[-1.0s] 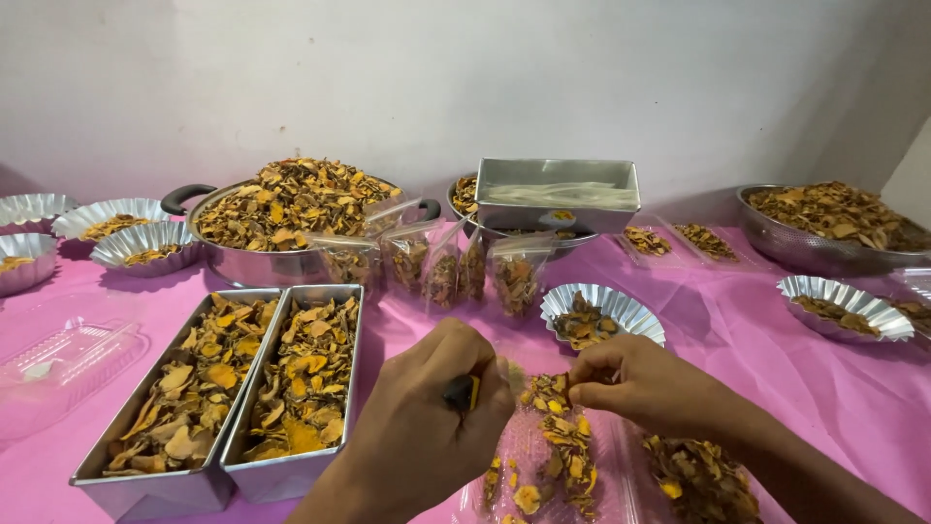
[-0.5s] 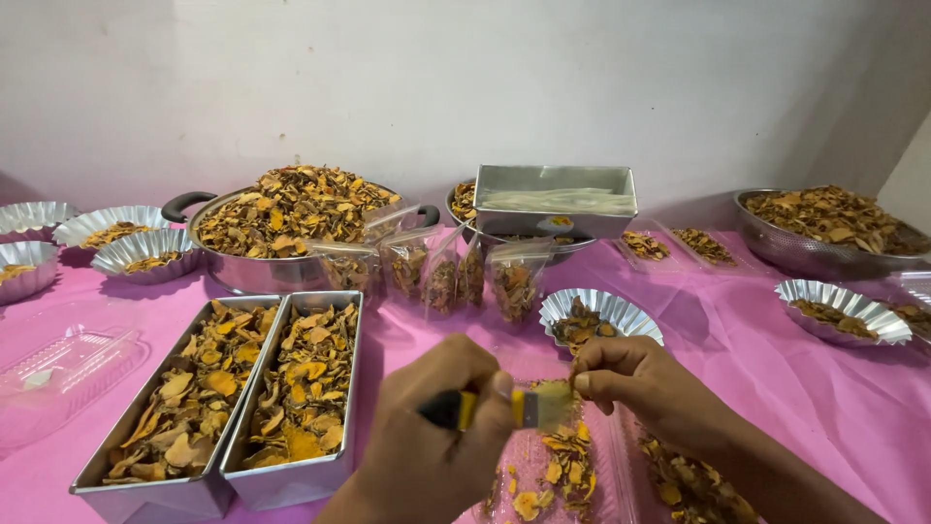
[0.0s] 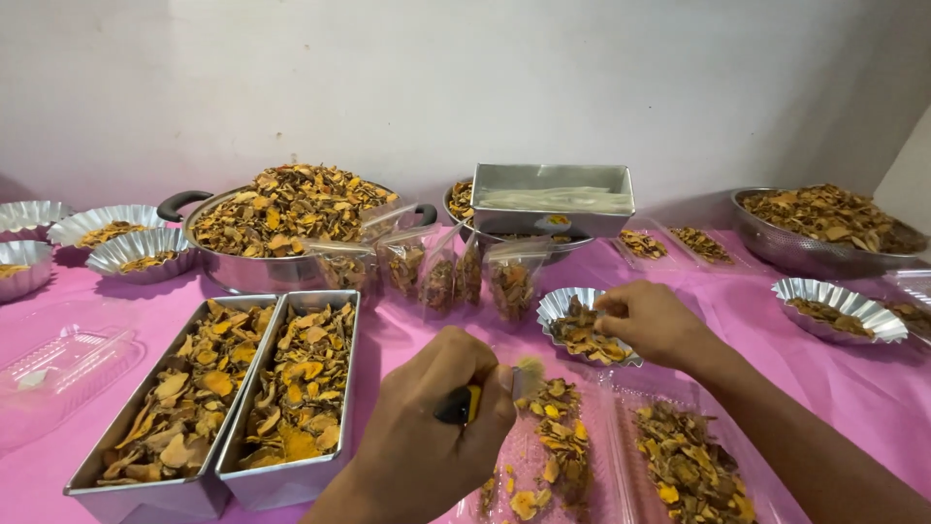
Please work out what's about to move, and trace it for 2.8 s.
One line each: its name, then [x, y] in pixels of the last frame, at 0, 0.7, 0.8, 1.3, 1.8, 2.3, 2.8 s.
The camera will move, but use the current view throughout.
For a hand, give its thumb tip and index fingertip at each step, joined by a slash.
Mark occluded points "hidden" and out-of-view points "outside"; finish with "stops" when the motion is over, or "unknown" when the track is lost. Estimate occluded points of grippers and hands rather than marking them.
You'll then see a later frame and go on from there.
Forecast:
small paintbrush with black and yellow handle: [482, 397] [481, 417] [505, 434] [523, 419] [515, 441] [519, 430] [483, 413]
left hand: [501, 375]/[483, 392] [501, 417]/[500, 428] [528, 435]/[534, 449] [556, 405]/[543, 417] [536, 439]/[517, 431] [540, 432]/[531, 430] [509, 413]/[489, 414]
right hand: [596, 323]/[592, 317] [564, 428]/[564, 433] [551, 427]/[547, 425] [561, 407]/[554, 407] [546, 403]/[556, 407] [538, 411]/[551, 411] [550, 451]/[560, 439]

